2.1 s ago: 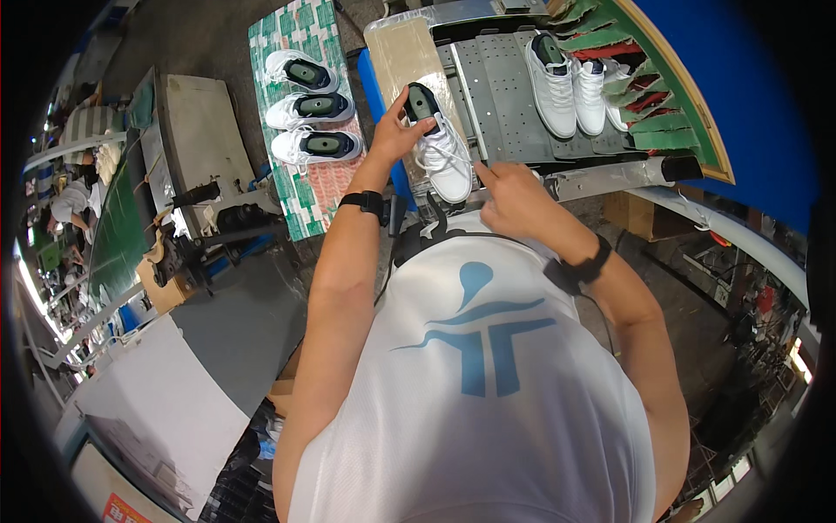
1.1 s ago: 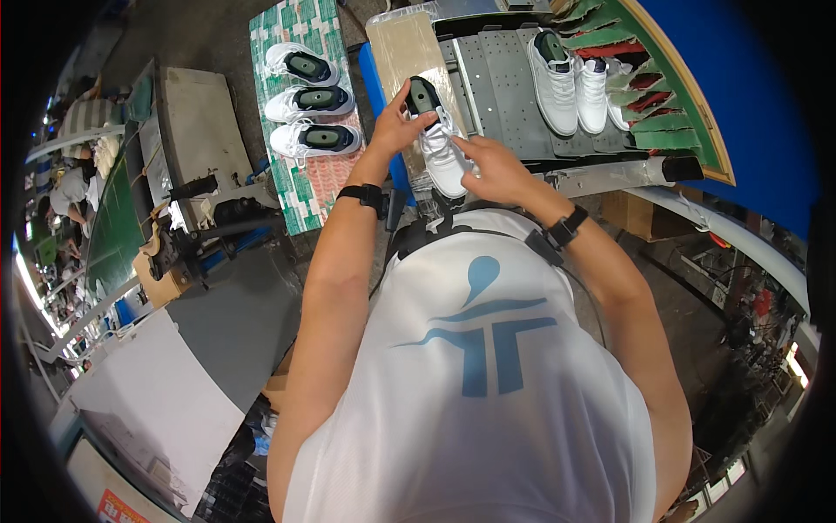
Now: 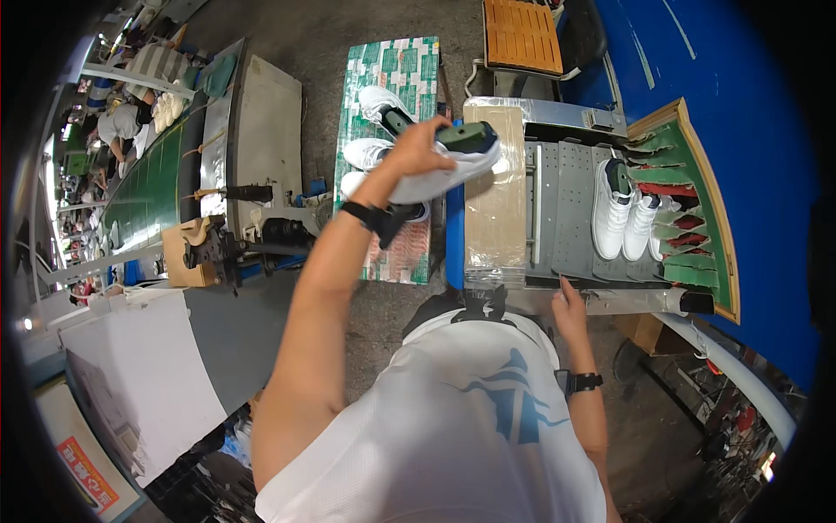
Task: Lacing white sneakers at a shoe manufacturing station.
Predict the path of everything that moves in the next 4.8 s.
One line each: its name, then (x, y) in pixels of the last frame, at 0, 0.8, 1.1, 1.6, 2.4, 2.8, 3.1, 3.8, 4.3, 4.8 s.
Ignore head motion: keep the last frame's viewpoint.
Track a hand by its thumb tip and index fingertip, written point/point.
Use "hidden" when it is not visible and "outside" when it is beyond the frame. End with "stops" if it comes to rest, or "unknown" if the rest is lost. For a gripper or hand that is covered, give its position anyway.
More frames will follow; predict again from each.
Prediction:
white sneaker with green last: (444, 162) (382, 74) (412, 73) (423, 79) stops
white sneaker with green last: (610, 209) (610, 209) (610, 209) (608, 199) (525, 230) (511, 241) stops
thin metal lacing hook: (563, 288) (532, 325) (526, 334) (548, 338) (586, 307) (534, 264) (530, 259) (519, 248) (512, 239) (514, 260)
left hand: (449, 169)/(446, 132) (383, 81)/(402, 61) (398, 94)/(410, 63) (621, 216)/(596, 174) (542, 227)/(528, 198) (511, 217)/(508, 215) (448, 208)/(448, 203) (523, 220)/(519, 178) (520, 221)/(515, 179) (512, 218)/(511, 178)
right hand: (556, 295)/(562, 280) (531, 333)/(538, 320) (529, 346)/(537, 334) (542, 346)/(551, 332) (579, 317)/(586, 298) (535, 289)/(535, 255) (522, 270)/(517, 236) (507, 281)/(504, 253) (515, 269)/(515, 237) (523, 294)/(519, 264)

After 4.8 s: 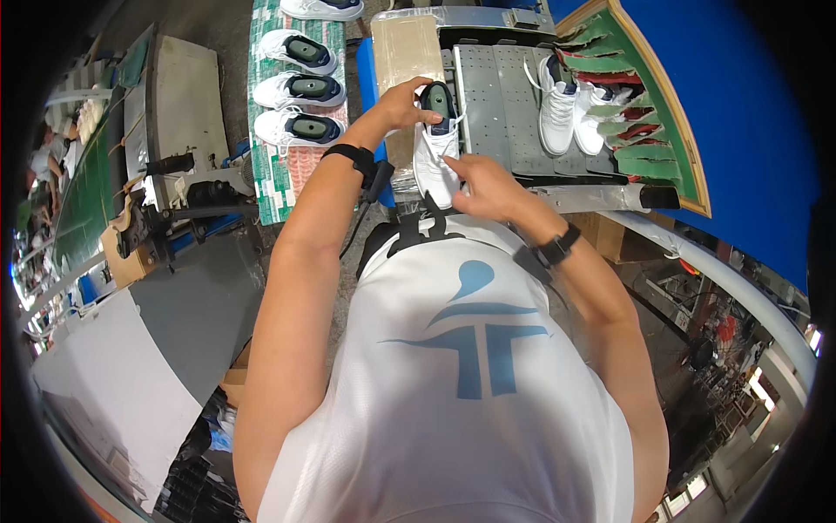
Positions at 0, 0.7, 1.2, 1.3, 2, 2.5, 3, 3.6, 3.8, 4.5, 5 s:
thin metal lacing hook: (441, 160) (462, 201) (458, 140) (473, 154) (448, 160) (451, 164) (458, 177) (466, 192) (449, 203) (439, 154) (439, 162)
right hand: (458, 194)/(449, 164) (487, 216)/(465, 198) (464, 170)/(459, 136) (480, 177)/(478, 145) (458, 201)/(461, 171) (467, 199)/(462, 165) (507, 212)/(509, 191) (478, 222)/(475, 187) (464, 239)/(460, 203) (443, 182)/(442, 147) (447, 193)/(443, 162)

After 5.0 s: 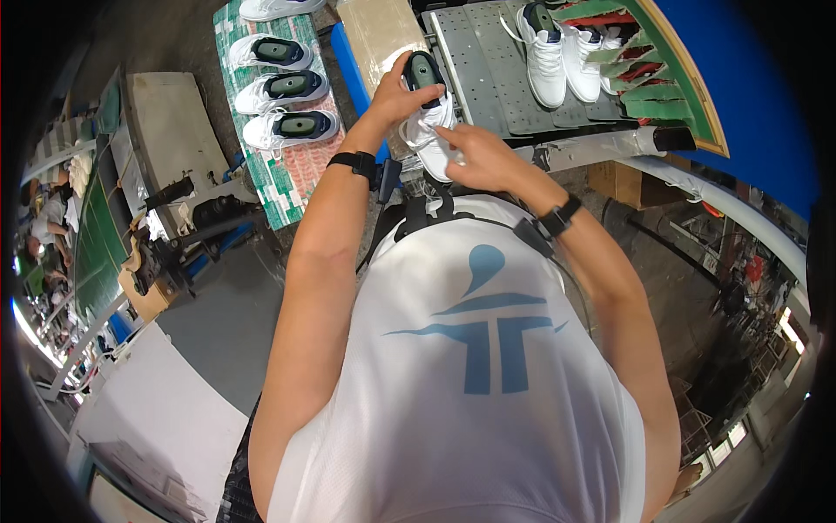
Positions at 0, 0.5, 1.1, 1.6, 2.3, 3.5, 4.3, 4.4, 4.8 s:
white sneaker with green last: (430, 118) (434, 120) (430, 114) (431, 117) (433, 120) (432, 118) (435, 118) (432, 120) (391, 123)
thin metal lacing hook: (438, 135) (462, 143) (424, 151) (458, 126) (453, 144) (438, 135) (459, 141) (453, 139) (492, 153)
right hand: (452, 165)/(442, 133) (481, 175)/(469, 139) (447, 175)/(432, 151) (471, 158)/(464, 123) (472, 180)/(458, 140) (455, 165)/(442, 132) (474, 174)/(464, 136) (469, 169)/(460, 131) (489, 161)/(489, 140)

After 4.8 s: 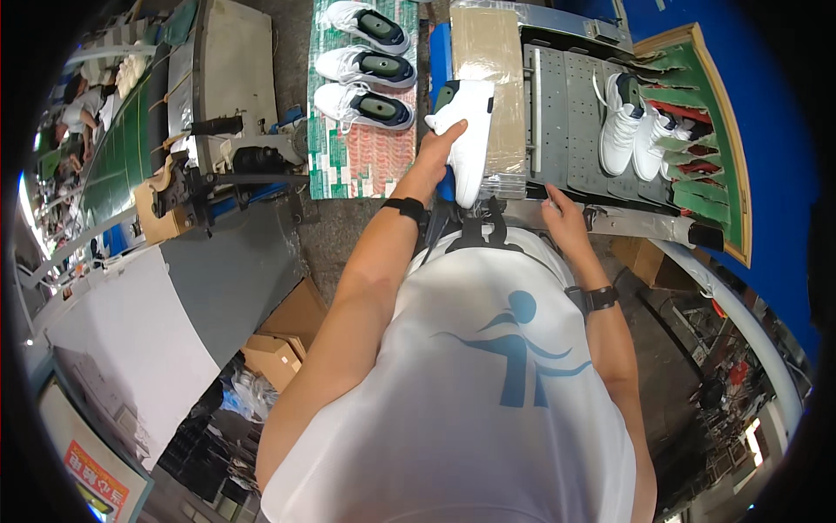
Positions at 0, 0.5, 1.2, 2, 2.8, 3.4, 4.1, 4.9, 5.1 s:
white sneaker with green last: (466, 137) (350, 155) (348, 144) stops
white sneaker with green last: (620, 124) (620, 124) (615, 121) (496, 154) (495, 140) (495, 154) stops
thin metal lacing hook: (549, 199) (545, 190) (588, 241) (556, 186) (523, 168) (494, 154) (502, 152) (518, 198) (522, 156)
left hand: (466, 124)/(465, 117) (352, 161)/(355, 131) (627, 134)/(592, 100) (498, 149)/(474, 138) (482, 119)/(468, 88) (502, 132)/(500, 90) (497, 129)/(494, 85) (498, 130)/(500, 86) (505, 129)/(494, 86)
right hand: (545, 206)/(549, 186) (540, 198)/(542, 178) (583, 252)/(590, 235) (563, 201)/(556, 173) (500, 190)/(494, 150) (502, 183)/(499, 150) (514, 192)/(506, 152) (543, 224)/(520, 196) (525, 187)/(524, 147)

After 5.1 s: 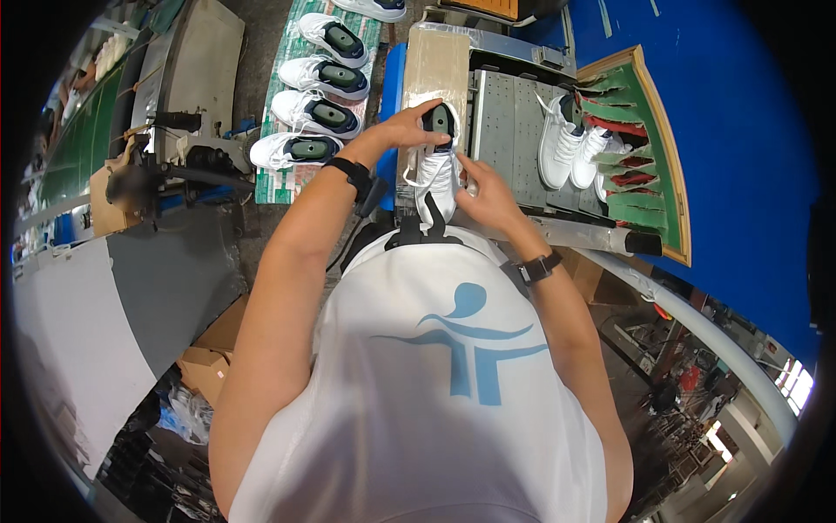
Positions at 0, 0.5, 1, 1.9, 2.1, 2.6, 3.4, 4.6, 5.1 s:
thin metal lacing hook: (458, 165) (456, 178) (465, 194) (471, 206) (461, 184) (433, 170) (457, 192) (432, 181) (456, 187)
right hand: (461, 193)/(461, 157) (461, 213)/(463, 177) (478, 230)/(478, 194) (480, 234)/(481, 204) (470, 214)/(465, 182) (435, 199)/(435, 171) (470, 223)/(458, 190) (442, 211)/(434, 178) (462, 221)/(461, 187)

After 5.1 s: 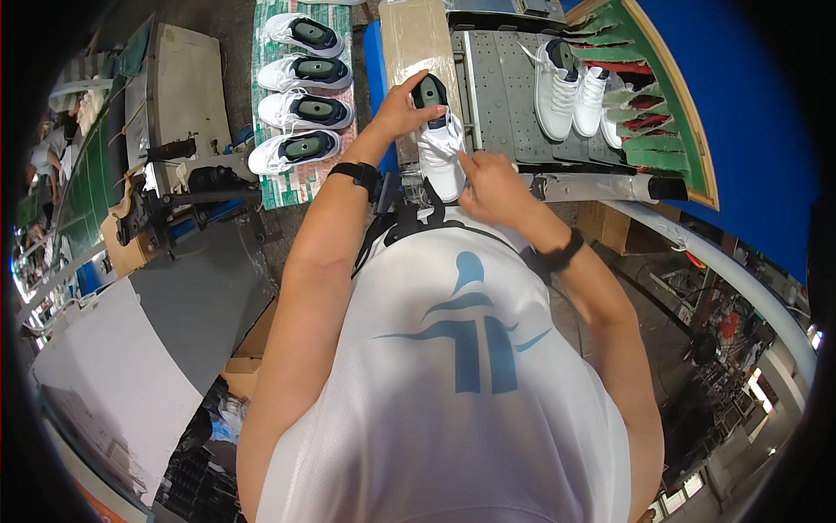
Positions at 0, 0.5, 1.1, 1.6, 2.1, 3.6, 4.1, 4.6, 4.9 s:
white sneaker with green last: (439, 137) (439, 139) (449, 138) (394, 160) (304, 185) (297, 187) stops
white sneaker with green last: (555, 90) (555, 90) (555, 90) (555, 90) (555, 90) (441, 130) (435, 124) (441, 129) (438, 132)
thin metal lacing hook: (457, 157) (458, 147) (510, 155) (498, 161) (506, 175) (466, 147) (454, 143) (442, 139) (436, 137)
left hand: (444, 112)/(430, 75) (445, 111)/(427, 75) (465, 126)/(414, 89) (385, 150)/(374, 133) (310, 190)/(309, 166) (431, 103)/(420, 90) (422, 109)/(399, 73) (448, 112)/(448, 78) (445, 112)/(445, 80)
right hand: (471, 191)/(463, 155) (470, 179)/(463, 143) (502, 163)/(505, 137) (493, 165)/(494, 148) (502, 178)/(503, 162) (472, 169)/(464, 134) (449, 168)/(440, 126) (436, 190)/(423, 163) (441, 167)/(441, 131)

